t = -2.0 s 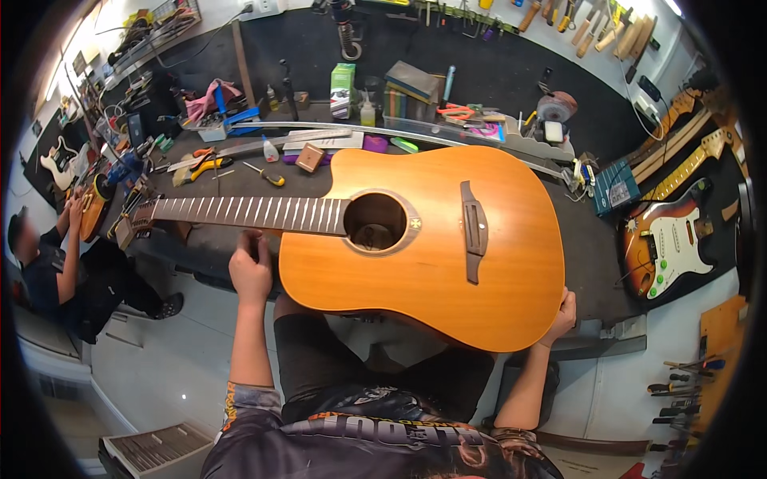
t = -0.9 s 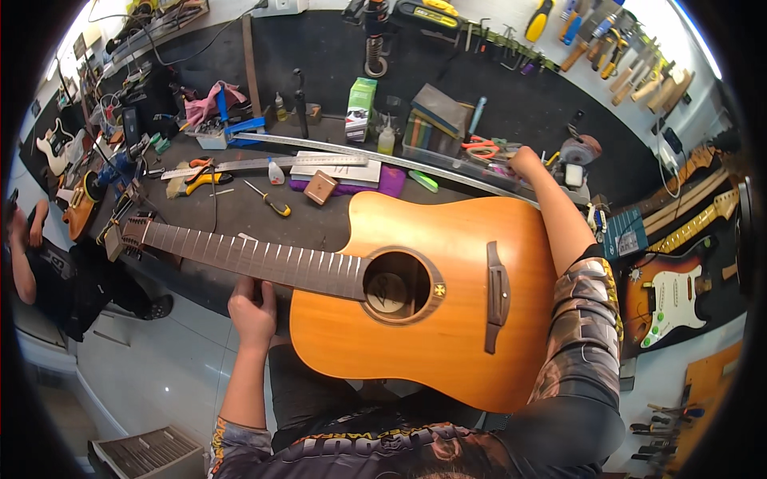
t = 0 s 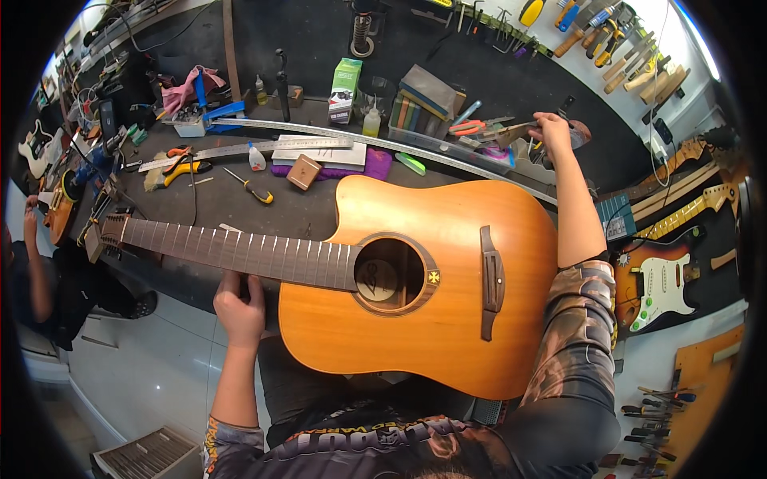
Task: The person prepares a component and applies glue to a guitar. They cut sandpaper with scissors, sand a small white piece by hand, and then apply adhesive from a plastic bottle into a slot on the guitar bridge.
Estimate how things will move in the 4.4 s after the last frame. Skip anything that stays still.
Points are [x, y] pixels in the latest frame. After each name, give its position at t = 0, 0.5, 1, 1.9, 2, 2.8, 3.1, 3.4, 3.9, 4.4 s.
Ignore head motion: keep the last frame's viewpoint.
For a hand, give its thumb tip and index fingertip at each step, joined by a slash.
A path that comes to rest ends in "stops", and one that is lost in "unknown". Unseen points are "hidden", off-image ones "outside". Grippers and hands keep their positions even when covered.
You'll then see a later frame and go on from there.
sandpaper sheet: [515, 125] [561, 124] [410, 418] [369, 447] [369, 448] [357, 447] [362, 449] [363, 453] [363, 439] [364, 440]
left hand: [252, 272]/[248, 266] [256, 266]/[254, 264] [301, 388]/[310, 331] [358, 438]/[355, 393] [359, 437]/[355, 400] [371, 410]/[372, 408] [371, 404]/[372, 407] [371, 399]/[373, 405] [371, 403]/[363, 372] [373, 396]/[357, 367]
right hand: [539, 113]/[534, 109] [588, 129]/[592, 118] [477, 381]/[480, 394] [394, 417]/[390, 397] [391, 419]/[389, 405] [380, 416]/[393, 416] [381, 414]/[393, 417] [382, 415]/[389, 418] [387, 416]/[397, 414] [392, 414]/[393, 413]

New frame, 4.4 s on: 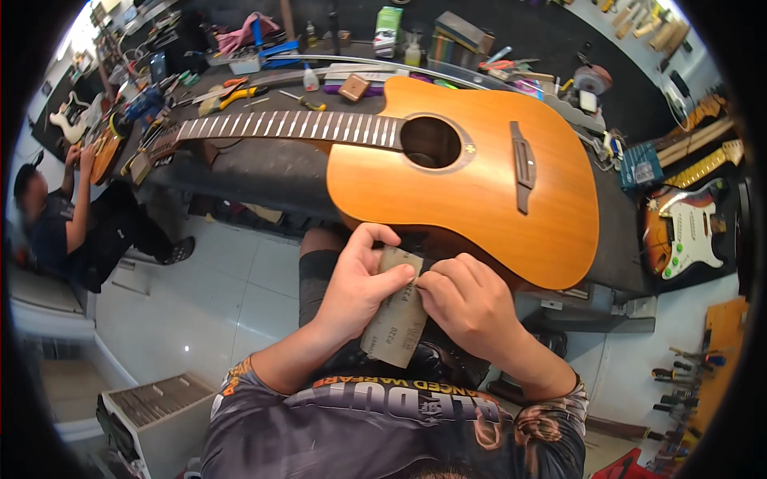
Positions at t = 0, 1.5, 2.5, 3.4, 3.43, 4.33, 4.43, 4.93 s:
sandpaper sheet: [397, 309] [253, 55] [271, 103] stops
small sandpaper piece: hidden [513, 211] [492, 235] [500, 246] [500, 246] [548, 149] [534, 146] hidden
left hand: [410, 264]/[396, 235] [254, 60]/[257, 46] [490, 241]/[489, 224] [492, 249]/[496, 248] [492, 248]/[496, 248] [538, 147]/[546, 146] [524, 142]/[532, 139] [501, 165]/[518, 160]
right hand: [429, 288]/[431, 278] [521, 208]/[519, 195] [502, 252]/[497, 238] [505, 251]/[507, 251] [505, 251]/[507, 251] [556, 154]/[563, 145] [555, 134]/[557, 123] [509, 107]/[511, 100]

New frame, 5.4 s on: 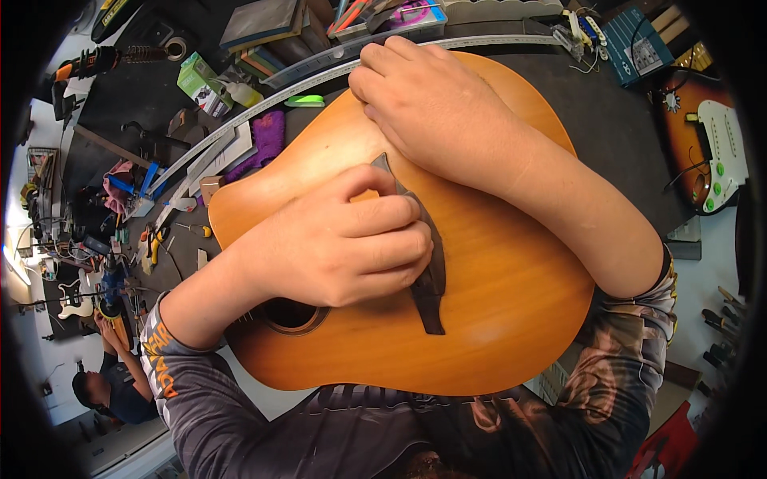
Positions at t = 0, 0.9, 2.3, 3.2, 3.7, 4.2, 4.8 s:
left hand: [398, 251]/[417, 243] [397, 246]/[414, 241] [392, 247]/[412, 248] [388, 237]/[403, 242] [391, 249]/[408, 256] [393, 241]/[410, 246] [396, 254]/[410, 257]

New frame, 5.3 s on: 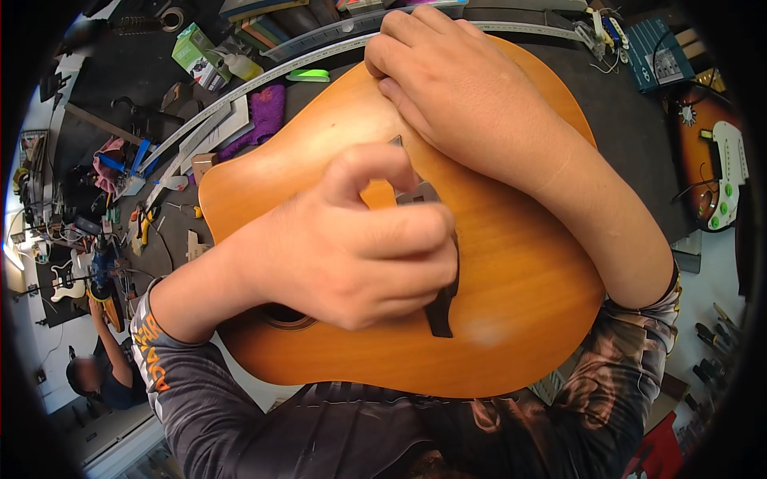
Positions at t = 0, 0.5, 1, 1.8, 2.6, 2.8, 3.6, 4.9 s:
left hand: [411, 251]/[428, 256] [411, 240]/[420, 245] [411, 248]/[422, 253] [403, 236]/[419, 240] [409, 243]/[421, 251] [401, 229]/[409, 234] [399, 245]/[417, 246] [398, 230]/[413, 232]

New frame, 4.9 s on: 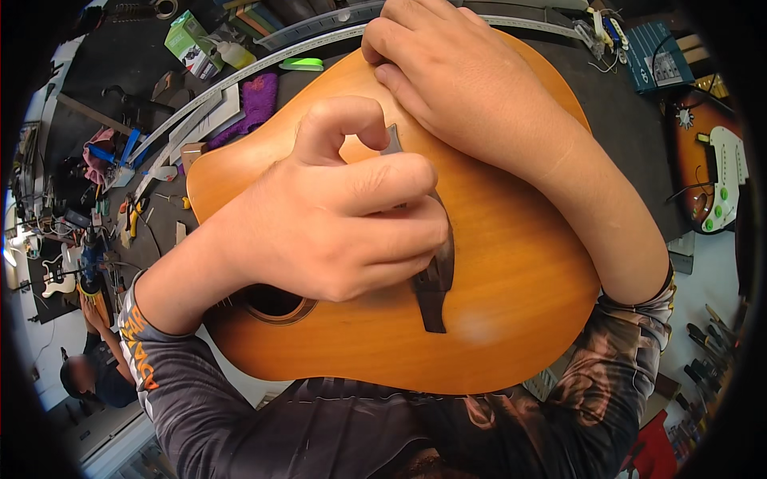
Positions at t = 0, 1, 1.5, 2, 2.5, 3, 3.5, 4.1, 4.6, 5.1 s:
acoustic guitar: [378, 239] [378, 239] [378, 239] [378, 239] [378, 239] [378, 239] [378, 239] [378, 239] [386, 197] [379, 209]
small sandpaper piece: hidden hidden hidden [402, 115] [422, 182] [366, 128] [367, 405] hidden hidden hidden
white glue bottle with blue tip: [164, 172] [164, 172] [164, 172] [164, 172] [164, 172] [164, 172] [164, 172] [168, 167] [172, 161] [130, 213]
left hand: [392, 223]/[408, 225] [376, 241]/[408, 230] [360, 212]/[400, 190] [376, 104]/[383, 101] [416, 175]/[414, 165] [365, 118]/[368, 99] [345, 412]/[332, 410] [159, 167]/[136, 147] [179, 162]/[171, 154] [143, 209]/[134, 186]
right hand: [399, 69]/[401, 54] [400, 71]/[399, 53] [399, 70]/[401, 52] [394, 69]/[395, 49] [395, 73]/[397, 55] [416, 52]/[405, 50] [381, 381]/[374, 384] [663, 148]/[656, 135] [585, 84]/[577, 79] [541, 43]/[535, 44]

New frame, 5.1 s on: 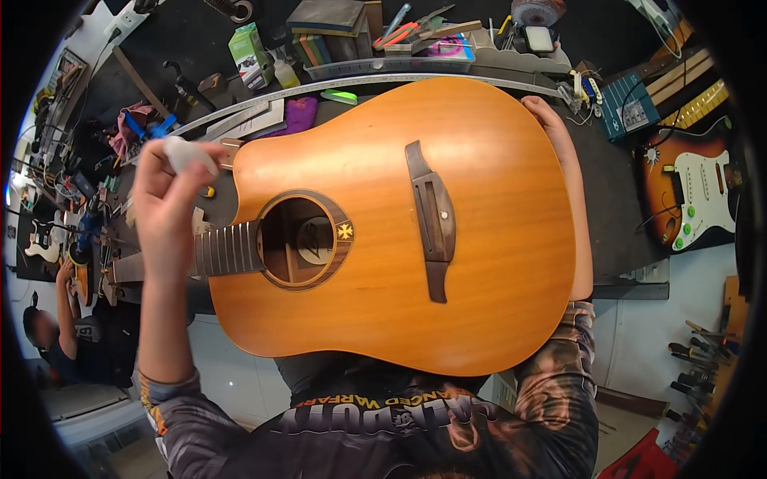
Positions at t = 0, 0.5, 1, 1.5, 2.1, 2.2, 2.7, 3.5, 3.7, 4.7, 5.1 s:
acoustic guitar: [381, 230] [371, 236] [368, 242] stops
white glue bottle with blue tip: [188, 157] [341, 245] [348, 260] [350, 264] [348, 263] stops
left hand: [199, 160]/[193, 141] [359, 258]/[341, 223] [365, 268]/[346, 234] [363, 269]/[347, 240] [362, 267]/[346, 240] [363, 267]/[346, 240] [365, 267]/[346, 241] [366, 268]/[346, 239] [363, 266]/[341, 238] stops

